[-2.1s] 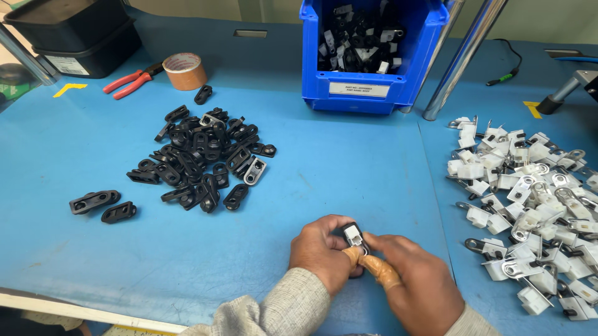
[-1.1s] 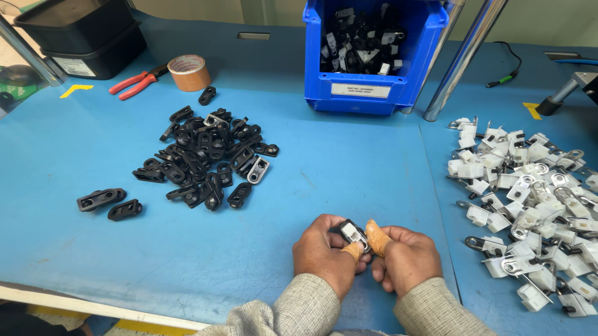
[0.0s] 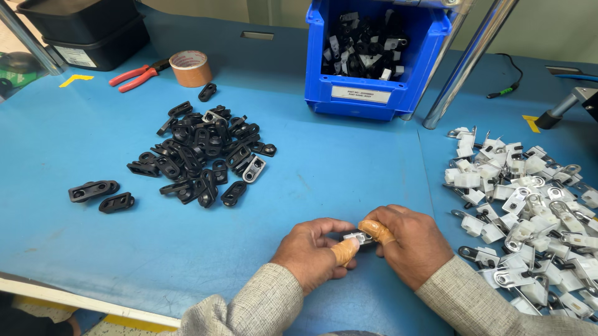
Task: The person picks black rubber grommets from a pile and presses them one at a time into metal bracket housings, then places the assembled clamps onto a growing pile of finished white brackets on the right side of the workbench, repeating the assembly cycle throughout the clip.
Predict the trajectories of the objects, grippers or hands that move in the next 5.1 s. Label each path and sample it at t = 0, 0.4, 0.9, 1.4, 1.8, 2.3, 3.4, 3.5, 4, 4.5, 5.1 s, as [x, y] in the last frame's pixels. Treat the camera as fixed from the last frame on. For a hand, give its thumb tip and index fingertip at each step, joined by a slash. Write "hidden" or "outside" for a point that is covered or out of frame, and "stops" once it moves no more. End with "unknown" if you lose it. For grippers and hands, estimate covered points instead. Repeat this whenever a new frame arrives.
black grommet and white bracket assembly: [359, 238] [361, 233] [362, 238] [361, 237] [360, 228] [361, 225] [361, 224] [359, 222] [357, 220] [366, 227] [379, 55]
left hand: [356, 243]/[351, 231] [364, 242]/[355, 233] [363, 250]/[353, 244] [364, 247]/[355, 243] [365, 233]/[356, 232] [366, 232]/[357, 230] [365, 225]/[357, 229] [363, 227]/[356, 230] [348, 236]/[354, 228] [371, 243]/[354, 221] [323, 230]/[319, 226]
right hand: [377, 236]/[364, 223] [388, 204]/[374, 215] [380, 223]/[372, 228] [374, 222]/[371, 228] [378, 218]/[373, 230] [382, 224]/[373, 222] [381, 234]/[371, 225] [372, 242]/[367, 229] [392, 241]/[386, 223] [387, 223]/[379, 218] [413, 90]/[414, 84]

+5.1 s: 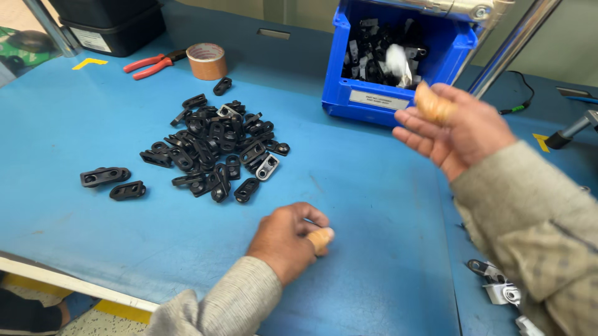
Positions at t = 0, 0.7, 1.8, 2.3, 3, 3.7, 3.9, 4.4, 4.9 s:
black rubber grommet: [247, 190] [260, 190] [365, 263] [365, 260] [366, 264] [385, 259] [380, 257] [378, 255] [376, 241]
metal bracket with white housing: [477, 239] [477, 239] [436, 221] [422, 253] [411, 238] [388, 245] [384, 248] [377, 250] [377, 237]
left hand: [329, 233]/[324, 228] [250, 200]/[257, 174] [360, 254]/[359, 246] [356, 256]/[350, 248] [358, 259]/[345, 251] [364, 254]/[354, 257] [367, 245]/[360, 249] [365, 236]/[362, 245] [384, 255]/[359, 259]
right hand: [430, 100]/[430, 94] [381, 267]/[377, 259] [450, 216]/[447, 202] [425, 274]/[431, 237] [404, 246]/[415, 224] [392, 262]/[394, 230] [396, 265]/[390, 236] [388, 260]/[379, 236] [383, 243]/[377, 223]

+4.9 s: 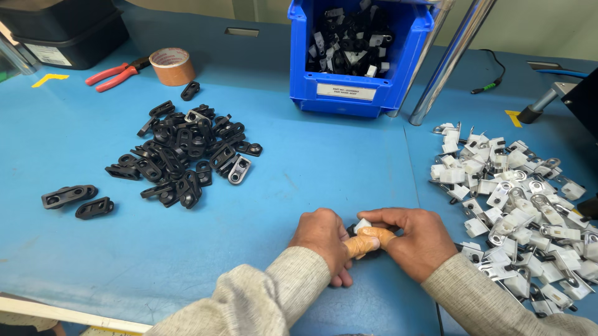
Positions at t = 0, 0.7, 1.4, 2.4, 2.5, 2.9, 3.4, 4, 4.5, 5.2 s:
black rubber grommet: [355, 233] [357, 242] [354, 233] [350, 234] [350, 235] [347, 232] [347, 231] [342, 231] [339, 228] [346, 225]
metal bracket with white housing: [363, 228] [362, 225] [359, 227] [350, 234] [351, 235] [347, 233] [349, 232] [343, 231] [339, 229] [348, 229]
left hand: [368, 245]/[344, 251] [352, 227]/[349, 241] [359, 240]/[351, 223] [359, 247]/[351, 221] [359, 249]/[351, 221] [354, 245]/[349, 222] [351, 243]/[345, 224] [349, 240]/[340, 225] [344, 237]/[332, 222] [356, 233]/[346, 224]
right hand: [368, 233]/[361, 213] [365, 233]/[360, 208] [366, 237]/[361, 213] [365, 235]/[361, 237] [368, 235]/[363, 236] [369, 251]/[359, 232] [369, 239]/[362, 236] [369, 246]/[360, 238] [366, 236]/[357, 232] [367, 214]/[360, 217]

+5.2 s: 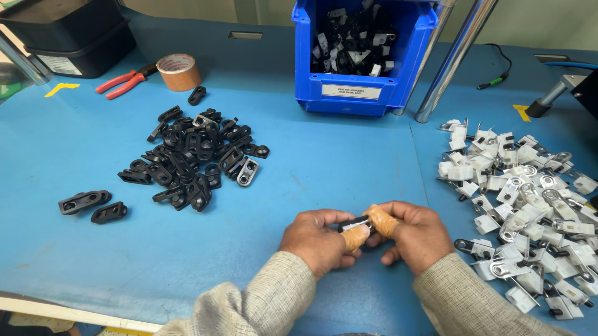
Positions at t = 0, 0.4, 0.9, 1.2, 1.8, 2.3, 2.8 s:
left hand: [364, 232]/[354, 223] [375, 243]/[359, 241] [372, 239]/[359, 236] [363, 231]/[356, 232] [361, 232]/[359, 229] [361, 227]/[357, 226] [352, 222]/[352, 226]
right hand: [375, 213]/[368, 216] [376, 218]/[370, 223] [374, 223]/[369, 222] [381, 212]/[370, 213] [385, 225]/[373, 216] [377, 221]/[367, 220] [368, 266]/[353, 245]

